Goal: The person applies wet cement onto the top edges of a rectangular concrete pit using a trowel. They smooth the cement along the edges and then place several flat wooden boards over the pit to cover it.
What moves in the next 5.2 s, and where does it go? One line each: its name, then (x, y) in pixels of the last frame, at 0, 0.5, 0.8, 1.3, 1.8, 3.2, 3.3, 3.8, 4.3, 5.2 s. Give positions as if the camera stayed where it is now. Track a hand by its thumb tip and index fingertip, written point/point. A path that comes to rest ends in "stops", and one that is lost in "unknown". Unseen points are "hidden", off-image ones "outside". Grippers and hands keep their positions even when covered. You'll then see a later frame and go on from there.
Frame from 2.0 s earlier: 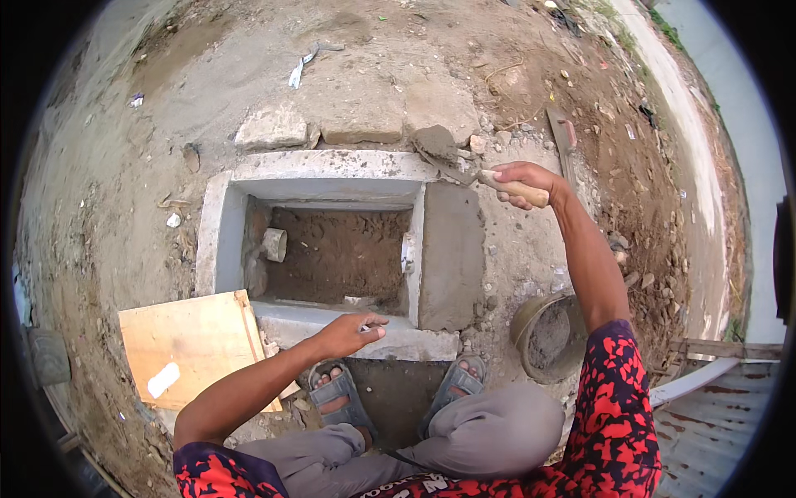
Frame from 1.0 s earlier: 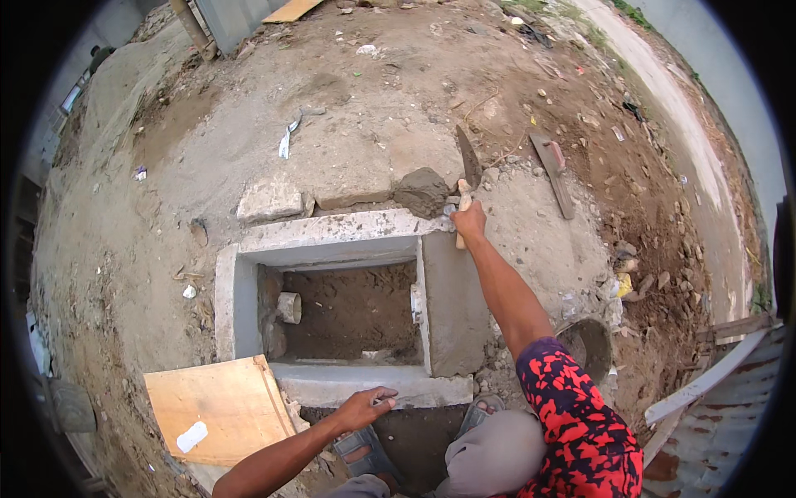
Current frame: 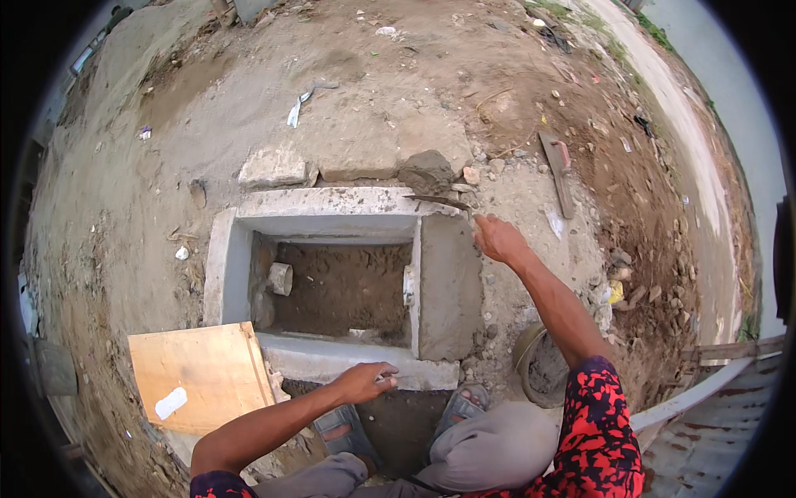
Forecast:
steel trowel with wooden handle: (453, 204) (472, 198) (476, 197) (473, 188) (486, 209) (500, 165) (495, 166) (429, 164) (417, 186) (441, 156)
left hand: (395, 384)/(394, 371) (379, 395)/(378, 382) (387, 389)/(386, 377) (391, 388)/(389, 376) (379, 405)/(380, 381) outside/(314, 482) outside/(313, 483) outside/(326, 480) stops
right hand: (481, 233)/(486, 220) (501, 227)/(505, 215) (503, 231)/(507, 219) (498, 217)/(503, 207) (493, 245)/(501, 237) (500, 196)/(510, 192) (497, 194)/(505, 191) (455, 195)/(456, 182) (445, 211)/(442, 198) (454, 193)/(455, 180)

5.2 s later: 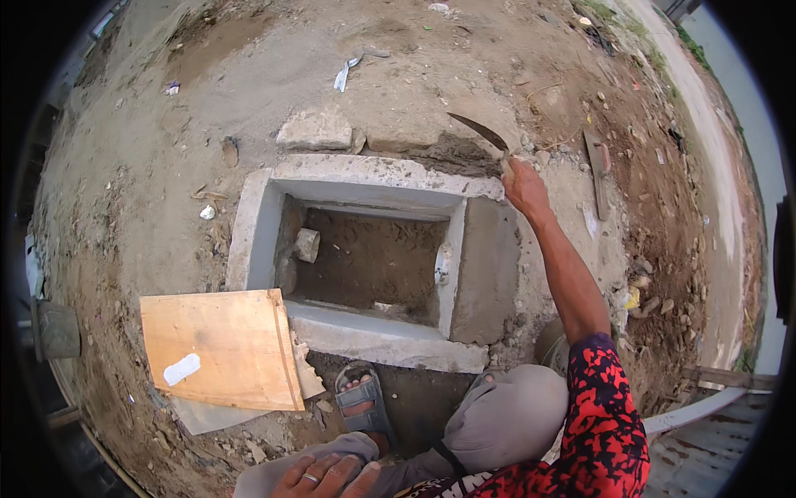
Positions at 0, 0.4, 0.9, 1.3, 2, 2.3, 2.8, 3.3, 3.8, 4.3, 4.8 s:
steel trowel with wooden handle: (493, 139) (454, 163) (464, 164) (498, 165) (511, 179) (458, 187) (499, 189) (427, 172) (520, 177) (450, 170) (608, 260)
left hand: outside/(370, 468) outside/(375, 465) outside/(370, 466) outside/(372, 464) outside/(357, 469) outside/(358, 466) outside/(359, 469) outside/(374, 472) outside/(366, 473) outside/(369, 477) (368, 487)/(386, 448)
right hand: (501, 179)/(503, 165) (481, 189)/(479, 173) (495, 187)/(489, 175) (527, 189)/(524, 174) (543, 211)/(542, 208) (466, 206)/(462, 211) (503, 207)/(501, 215) (458, 194)/(460, 185) (555, 200)/(546, 186) (497, 191)/(487, 177) (620, 309)/(627, 289)

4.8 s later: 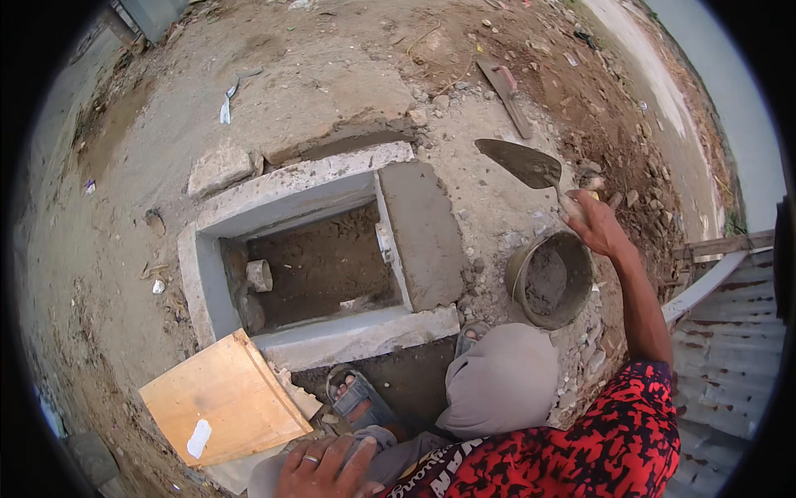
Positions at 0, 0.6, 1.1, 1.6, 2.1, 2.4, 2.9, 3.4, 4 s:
steel trowel with wooden handle: (537, 172) (544, 276) (555, 297) (553, 314) (547, 318) (568, 298) (410, 180) (258, 125) (328, 140)
cement bucket: (550, 279) (550, 279) (549, 277) (559, 285) (567, 286) (550, 276) (502, 292) stops
left hand: (369, 489)/(366, 447) (520, 270)/(504, 248) (511, 278)/(507, 262) (530, 301)/(529, 282) (537, 306)/(538, 287) (512, 274)/(505, 255) (399, 373)/(402, 357) (375, 377)/(367, 370) (382, 379)/(375, 374)
right hand: (570, 216)/(571, 193) (568, 304)/(569, 299) (572, 328)/(574, 319) (556, 349)/(563, 326) (548, 352)/(544, 339) (573, 347)/(568, 333) (462, 213)/(448, 197) (311, 143)/(294, 124) (366, 154)/(354, 137)

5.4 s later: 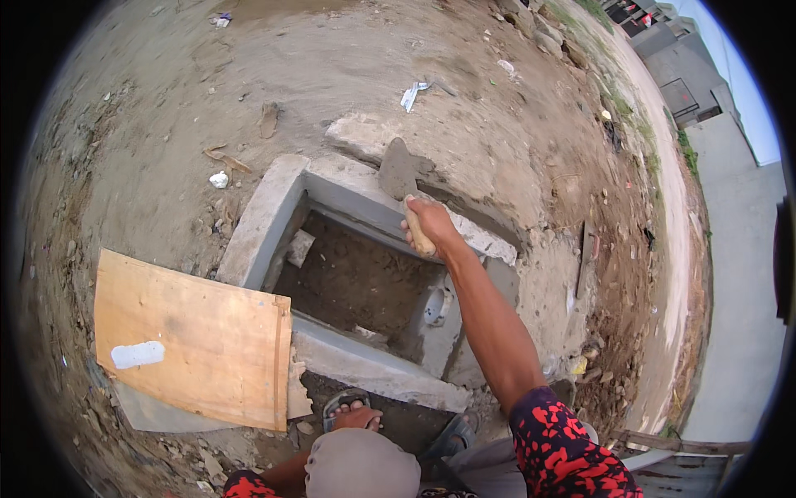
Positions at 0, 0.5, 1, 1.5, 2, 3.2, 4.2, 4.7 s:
steel trowel with wooden handle: (400, 181) (470, 216) (486, 211) (446, 206) (405, 193) (411, 160) (425, 178) (393, 213)
right hand: (416, 199)/(410, 208) (471, 241)/(464, 249) (490, 234)/(490, 244) (453, 229)/(453, 242) (417, 218)/(409, 225) (433, 145)/(435, 145) (453, 205)/(452, 195) (407, 236)/(405, 240)

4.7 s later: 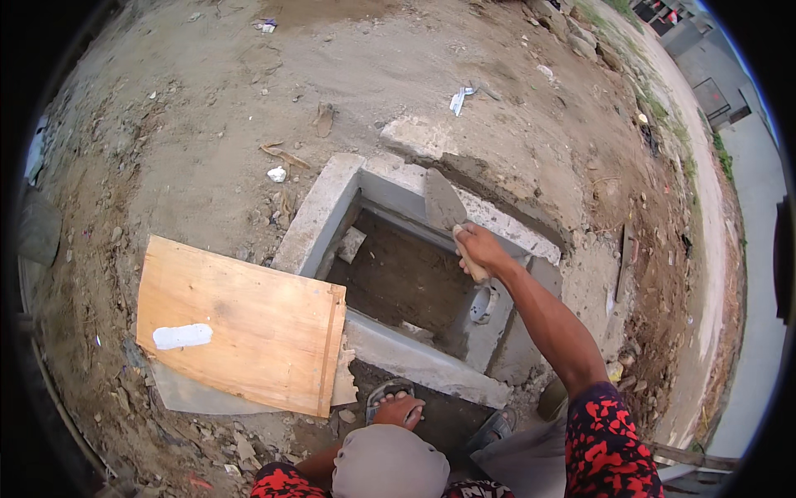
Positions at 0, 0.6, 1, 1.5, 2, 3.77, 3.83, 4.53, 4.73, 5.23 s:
steel trowel with wooden handle: (446, 210) (418, 190) (407, 175) (379, 140) (343, 142) (381, 119) (378, 129) (379, 97) (392, 93) (438, 90)
right hand: (460, 232)/(457, 237) (432, 207)/(431, 214) (427, 192)/(434, 194) (393, 161)/(403, 156) (363, 172)/(371, 166) (420, 120)/(419, 117) (414, 133)/(413, 130) (412, 105)/(418, 104) (424, 108)/(428, 104) (464, 126)/(467, 116)

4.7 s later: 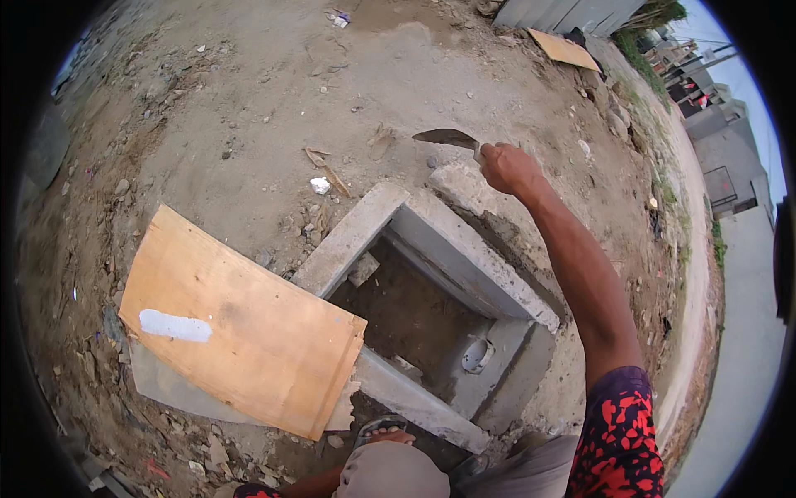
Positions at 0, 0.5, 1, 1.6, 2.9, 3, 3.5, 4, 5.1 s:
steel trowel with wooden handle: (458, 139) (497, 148) (580, 197) (556, 248) (562, 190) (545, 210) (543, 213) (538, 206) (545, 193)
left hand: (407, 444)/(408, 436) (399, 445)/(401, 441) (398, 445)/(402, 440) (395, 440)/(397, 435) (366, 448)/(367, 441) stops
right hand: (485, 165)/(488, 160) (512, 190)/(516, 180) (575, 230)/(581, 221) (561, 290)/(565, 273) (582, 215)/(576, 210) (575, 225)/(566, 218) (578, 219)/(571, 215) (570, 213)/(569, 213) (581, 200)/(581, 199)

